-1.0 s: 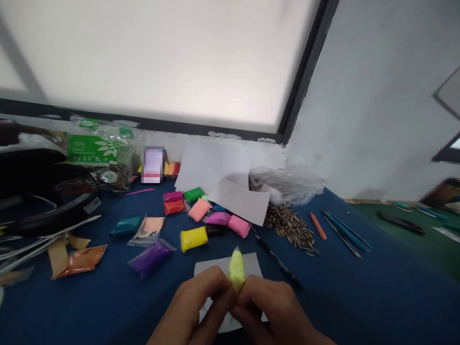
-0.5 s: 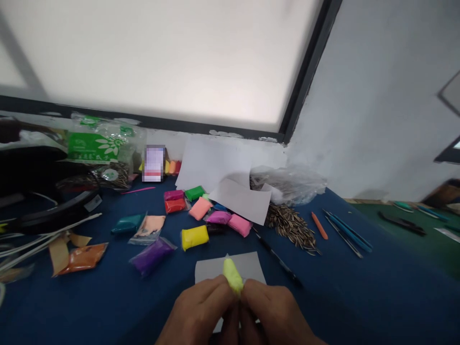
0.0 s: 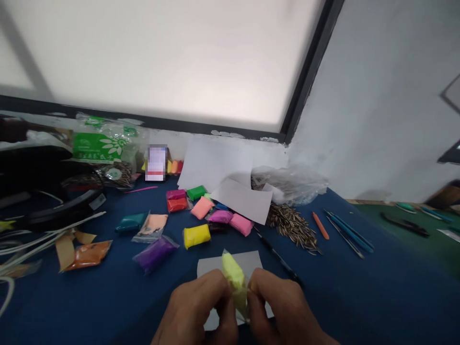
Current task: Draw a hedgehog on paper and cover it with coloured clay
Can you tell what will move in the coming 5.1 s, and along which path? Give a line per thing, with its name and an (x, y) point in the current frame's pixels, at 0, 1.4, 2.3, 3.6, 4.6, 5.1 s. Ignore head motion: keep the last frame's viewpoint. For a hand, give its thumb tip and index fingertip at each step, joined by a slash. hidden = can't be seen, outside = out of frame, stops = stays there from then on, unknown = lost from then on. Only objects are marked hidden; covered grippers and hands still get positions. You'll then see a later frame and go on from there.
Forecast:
bag of pale yellow-green clay: (234, 275) (229, 287) (231, 294) (230, 267) (209, 230) (211, 232)
clear bag of peach clay: (153, 226) (153, 226) (153, 226) (153, 226) (169, 225) (182, 234)
right hand: (253, 291)/(263, 315) (241, 291)/(231, 276) (246, 289)/(240, 295) (245, 267)/(247, 279) (222, 220)/(222, 225) (215, 241)/(209, 244)

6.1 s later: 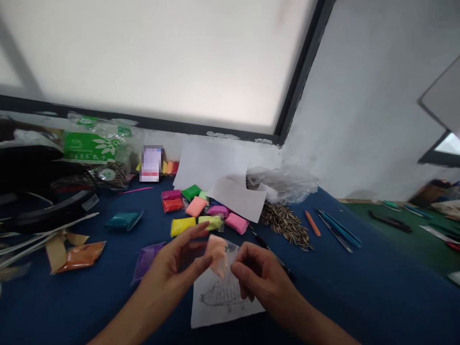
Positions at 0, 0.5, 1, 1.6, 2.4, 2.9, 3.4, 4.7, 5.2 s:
clear bag of peach clay: (219, 256) (226, 269) (229, 275) (225, 266) (218, 274) (221, 279) (223, 281) (218, 287) (185, 272)
small piece of peach clay: hidden hidden hidden hidden hidden hidden hidden (227, 282) (232, 262)
left hand: (212, 251)/(210, 227) (237, 291)/(230, 314) (241, 286)/(237, 319) (223, 294)/(227, 305) (215, 282)/(230, 248) (210, 288)/(231, 245) (215, 297)/(231, 248) (222, 267)/(231, 259) (175, 267)/(188, 267)
right hand: (225, 263)/(238, 276) (226, 287)/(236, 301) (230, 279)/(233, 308) (241, 276)/(254, 288) (225, 270)/(215, 282) (219, 281)/(216, 290) (217, 282)/(222, 293) (223, 281)/(222, 294) (229, 262)/(229, 272)

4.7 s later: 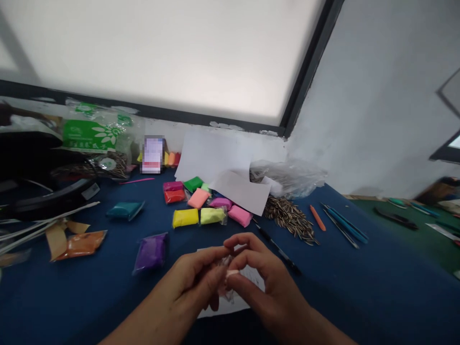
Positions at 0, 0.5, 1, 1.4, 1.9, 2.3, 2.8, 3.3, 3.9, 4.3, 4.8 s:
clear bag of peach clay: (225, 280) (186, 261) (163, 249) stops
small piece of peach clay: (232, 274) (238, 254) (218, 278) (225, 272) (220, 272) (222, 271) (216, 271) hidden hidden hidden hidden
black pen: (276, 247) (276, 247) (276, 247) (276, 247) (276, 247) (276, 247) (276, 247) (265, 234) (230, 284) (267, 274) (249, 257)
left hand: (228, 259)/(236, 251) (177, 258)/(191, 258) (201, 259)/(218, 258) (224, 280)/(232, 274) (229, 273)/(228, 278) (225, 275)/(222, 276) (222, 267)/(219, 265) (207, 260)/(208, 264) (201, 279)/(210, 275) (200, 279)/(211, 272) (199, 281)/(211, 271)
right hand: (228, 273)/(228, 287) (236, 254)/(235, 265) (226, 279)/(215, 285) (222, 273)/(221, 286) (221, 283)/(216, 286) (224, 275)/(220, 271) (235, 261)/(225, 262) (277, 244)/(273, 244) (248, 271)/(234, 247) (244, 257)/(245, 259) (228, 266)/(228, 279)

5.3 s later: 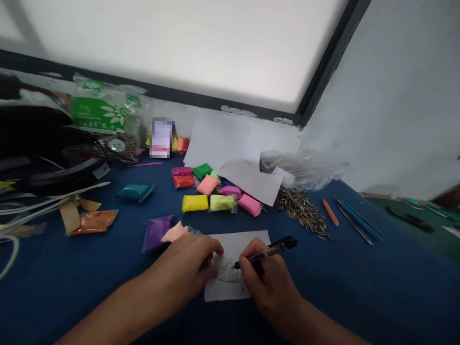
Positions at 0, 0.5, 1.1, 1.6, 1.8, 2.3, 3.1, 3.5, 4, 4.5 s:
black pen: (266, 253) (262, 255) (259, 257) (259, 256) (260, 256) (260, 256) (260, 257) (278, 219) (280, 233) (285, 243)
left hand: (210, 266)/(222, 258) (209, 264)/(222, 256) (211, 265)/(225, 259) (211, 264)/(226, 261) (211, 264)/(226, 262) (210, 265)/(226, 259) (209, 265)/(221, 264) (220, 256)/(217, 268) (226, 245)/(221, 251) (240, 259)/(232, 264)
right hand: (241, 257)/(242, 271) (239, 258)/(236, 270) (237, 259)/(235, 270) (237, 260)/(235, 272) (237, 261)/(234, 270) (237, 260)/(235, 269) (239, 261)/(236, 271) (277, 229)/(290, 246) (280, 231)/(285, 240) (231, 267)/(231, 268)

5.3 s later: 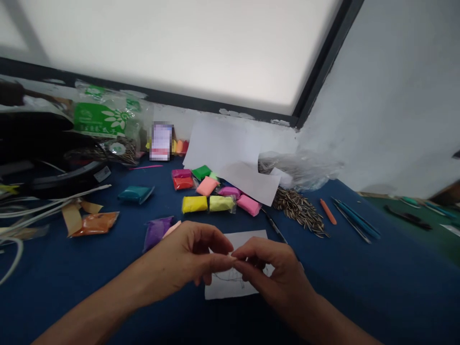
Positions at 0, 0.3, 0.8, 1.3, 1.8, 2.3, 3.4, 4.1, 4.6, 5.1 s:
small piece of peach clay: (232, 256) (232, 258) (225, 268) (218, 272) (213, 272) (213, 274) (218, 275) stops
left hand: (237, 259)/(236, 259) (233, 258)/(231, 272) (209, 251)/(214, 245) (204, 264)/(211, 262) (202, 266)/(211, 260) (202, 265)/(211, 260) (202, 266)/(210, 262) (204, 268)/(212, 262) (207, 264)/(215, 263) (214, 269)/(213, 273)
right hand: (231, 261)/(228, 267) (231, 261)/(224, 260) (230, 266)/(224, 275) (227, 265)/(224, 277) (222, 272)/(222, 280) (223, 275)/(217, 281) (235, 274)/(232, 282) (240, 263)/(232, 276) (233, 268)/(231, 277) (234, 262)/(233, 275)

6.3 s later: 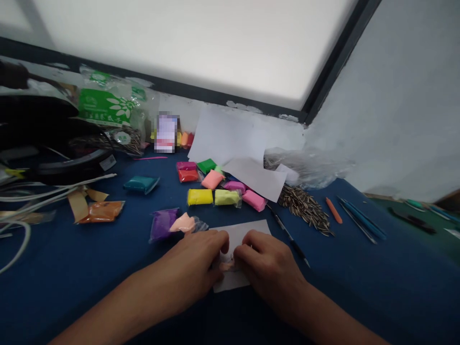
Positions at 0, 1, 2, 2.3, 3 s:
right hand: (241, 249)/(241, 263) (251, 259)/(234, 253) (253, 274)/(231, 266) (257, 276)/(232, 263) (252, 276)/(230, 271)

